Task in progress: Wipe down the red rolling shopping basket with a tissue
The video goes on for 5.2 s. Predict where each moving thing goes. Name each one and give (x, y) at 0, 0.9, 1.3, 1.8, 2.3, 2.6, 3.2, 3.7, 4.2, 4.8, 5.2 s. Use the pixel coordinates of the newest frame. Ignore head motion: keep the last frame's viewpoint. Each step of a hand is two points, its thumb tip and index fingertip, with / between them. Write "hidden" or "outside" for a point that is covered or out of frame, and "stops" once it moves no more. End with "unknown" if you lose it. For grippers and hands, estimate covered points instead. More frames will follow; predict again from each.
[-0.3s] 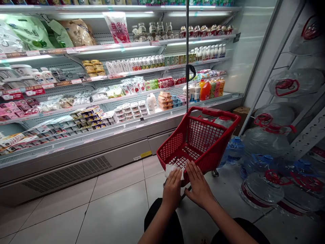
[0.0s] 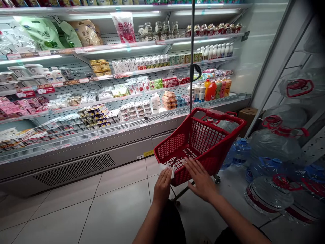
red rolling shopping basket: (199, 147) (185, 154) (183, 153) (183, 155) (182, 157) (181, 159) (186, 157) (185, 158) (185, 155) (188, 156) (188, 155)
white tissue: (166, 169) (158, 165) (170, 162) (187, 156) (193, 157) (176, 165) (186, 165) (202, 157) (187, 162) (176, 168) (189, 163)
left hand: (167, 179)/(173, 169) (160, 175)/(167, 164) (175, 172)/(180, 159) (192, 165)/(197, 153) (194, 168)/(202, 157) (179, 175)/(185, 163) (189, 177)/(196, 165) (207, 167)/(213, 156) (192, 173)/(198, 161) (179, 179)/(186, 165) (192, 174)/(199, 161)
right hand: (191, 178)/(185, 161) (194, 169)/(188, 153) (192, 172)/(186, 155) (210, 163)/(207, 146) (215, 168)/(210, 152) (214, 170)/(207, 153) (219, 169)/(214, 152) (216, 168)/(215, 149) (207, 168)/(202, 152) (210, 173)/(208, 155) (211, 172)/(208, 153)

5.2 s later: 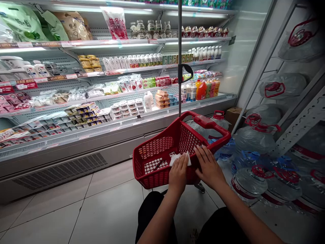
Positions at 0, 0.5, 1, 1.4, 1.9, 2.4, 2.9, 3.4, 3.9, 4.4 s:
red rolling shopping basket: (178, 151) (179, 151) (179, 151) (183, 149) (183, 150) (184, 151) (184, 150) (184, 150) (184, 152) (186, 152)
white tissue: (179, 158) (167, 163) (157, 167) (149, 169) (166, 164) (140, 173) (141, 171) (169, 163) (140, 172) (153, 166)
left hand: (181, 168)/(188, 156) (170, 172)/(177, 159) (161, 176)/(166, 162) (150, 180)/(156, 165) (171, 171)/(175, 159) (142, 184)/(147, 169) (142, 181)/(147, 168) (175, 171)/(178, 160) (143, 182)/(145, 168) (158, 174)/(160, 162)
right hand: (199, 165)/(195, 148) (182, 173)/(178, 155) (176, 176)/(173, 158) (180, 174)/(175, 157) (178, 176)/(175, 157) (180, 176)/(174, 159) (182, 176)/(177, 159) (180, 176)/(178, 158) (172, 182)/(170, 162) (179, 180)/(175, 161)

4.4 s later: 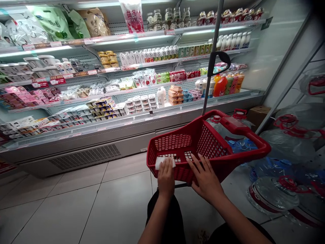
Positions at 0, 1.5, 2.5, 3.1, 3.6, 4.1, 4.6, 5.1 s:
white tissue: (164, 161) (186, 160) (201, 154) (196, 153) (199, 153) (181, 157) (178, 158) (166, 162)
left hand: (169, 171)/(172, 158) (193, 168)/(197, 157) (205, 163)/(212, 151) (200, 162)/(207, 152) (204, 159)/(209, 149) (185, 165)/(191, 154) (181, 167)/(189, 156) (168, 170)/(175, 159)
right hand: (192, 179)/(188, 159) (212, 179)/(211, 158) (226, 172)/(226, 151) (224, 169)/(224, 149) (213, 166)/(213, 147) (213, 168)/(213, 149) (217, 167)/(215, 148) (200, 173)/(193, 156)

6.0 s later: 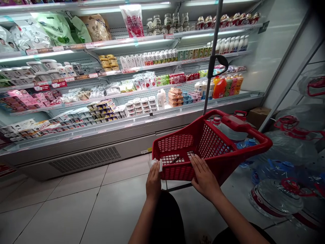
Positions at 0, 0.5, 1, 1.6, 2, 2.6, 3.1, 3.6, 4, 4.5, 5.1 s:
white tissue: (155, 164) (183, 161) (160, 165) (168, 165) (162, 163) (163, 165) (166, 163) (175, 162) (153, 163) (174, 161) (182, 160)
left hand: (156, 174)/(160, 161) (189, 169)/(194, 158) (163, 174)/(167, 161) (171, 173)/(177, 161) (167, 171)/(170, 159) (166, 174)/(170, 162) (171, 172)/(174, 159) (181, 172)/(187, 160) (156, 174)/(157, 162) (177, 170)/(183, 158) (185, 170)/(192, 158)
right hand: (196, 175)/(191, 157) (198, 173)/(194, 155) (198, 174)/(194, 156) (200, 175)/(195, 156) (195, 176)/(191, 157) (200, 176)/(194, 157) (196, 175)/(193, 156) (200, 176)/(194, 158) (195, 179)/(189, 159) (198, 176)/(191, 158) (206, 176)/(197, 157)

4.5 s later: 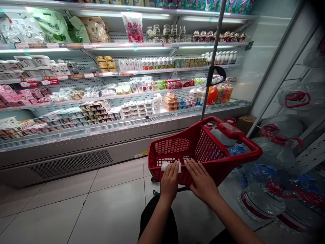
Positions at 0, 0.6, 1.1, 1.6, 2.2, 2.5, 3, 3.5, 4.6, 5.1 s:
white tissue: (170, 165) (178, 164) (183, 164) (179, 162) (170, 163) (185, 161) (193, 160) (177, 161) (174, 163) (185, 162)
left hand: (173, 175)/(179, 162) (181, 174)/(187, 162) (188, 172)/(192, 160) (183, 172)/(188, 159) (172, 174)/(179, 160) (188, 170)/(192, 158) (198, 169)/(203, 157) (180, 171)/(186, 158) (177, 173)/(184, 160) (189, 171)/(194, 159)
right hand: (193, 180)/(187, 162) (200, 180)/(193, 161) (201, 180)/(195, 161) (206, 178)/(204, 158) (207, 177)/(207, 156) (207, 177)/(204, 157) (216, 175)/(214, 155) (216, 178)/(215, 156) (205, 181)/(197, 161) (204, 179)/(198, 160)

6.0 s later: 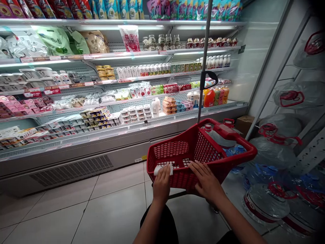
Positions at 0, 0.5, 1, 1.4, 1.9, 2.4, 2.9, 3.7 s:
red rolling shopping basket: (196, 157) (197, 157) (199, 157) (202, 158) (204, 157) (200, 157) (198, 158) (196, 156)
white tissue: (162, 169) (167, 170) (157, 172) (157, 174) (164, 172) (165, 170) (166, 171) (174, 167)
left hand: (165, 178)/(170, 165) (170, 179)/(176, 167) (159, 183)/(163, 169) (156, 188)/(159, 173) (165, 184)/(170, 170) (169, 182)/(172, 168) (170, 182)/(174, 168) (179, 177)/(183, 164)
right hand: (200, 180)/(189, 164) (189, 184)/(178, 167) (180, 187)/(173, 168) (183, 191)/(176, 170) (185, 188)/(177, 168) (181, 189)/(174, 168) (186, 191)/(180, 170) (189, 184)/(184, 165)

